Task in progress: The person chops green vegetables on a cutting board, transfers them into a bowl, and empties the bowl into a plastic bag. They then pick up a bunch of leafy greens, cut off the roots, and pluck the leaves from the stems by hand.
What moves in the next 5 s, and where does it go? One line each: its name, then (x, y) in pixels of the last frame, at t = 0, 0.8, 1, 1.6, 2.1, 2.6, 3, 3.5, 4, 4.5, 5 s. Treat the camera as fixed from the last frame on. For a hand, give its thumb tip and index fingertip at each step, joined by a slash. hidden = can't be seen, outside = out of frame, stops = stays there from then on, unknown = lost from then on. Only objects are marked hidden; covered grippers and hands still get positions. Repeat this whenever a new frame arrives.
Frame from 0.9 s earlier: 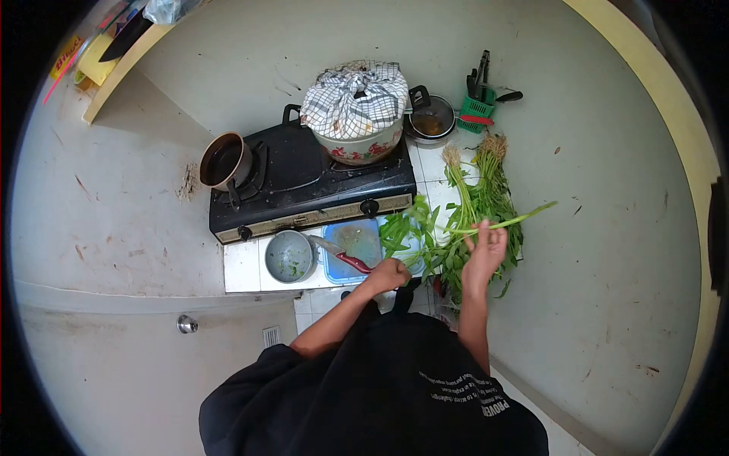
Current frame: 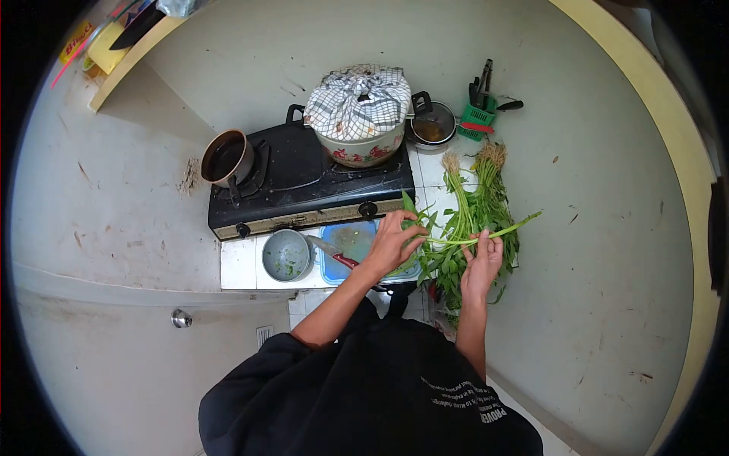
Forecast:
leafy green stalk: (467, 242) (478, 243) (467, 248) (467, 251) (460, 249) (461, 247) (469, 251) (472, 249) (486, 240) (467, 232) (456, 232)
left hand: (422, 242)/(424, 230) (378, 246)/(374, 247) (386, 228)/(385, 219) (412, 243)/(414, 235) (403, 250)/(401, 243) (388, 220)/(390, 216) (413, 234)/(423, 223) (412, 246)/(414, 240) (385, 225)/(384, 224) (419, 232)/(420, 217) (410, 239)/(410, 236)
right hand: (487, 232)/(485, 235) (495, 234)/(496, 235) (492, 238)/(491, 240) (490, 241)/(487, 243) (476, 242)/(476, 243) (477, 239)/(479, 240) (484, 241)/(484, 241) (486, 238)/(485, 239) (508, 232)/(507, 235) (493, 227)/(484, 231) (479, 227)/(474, 230)

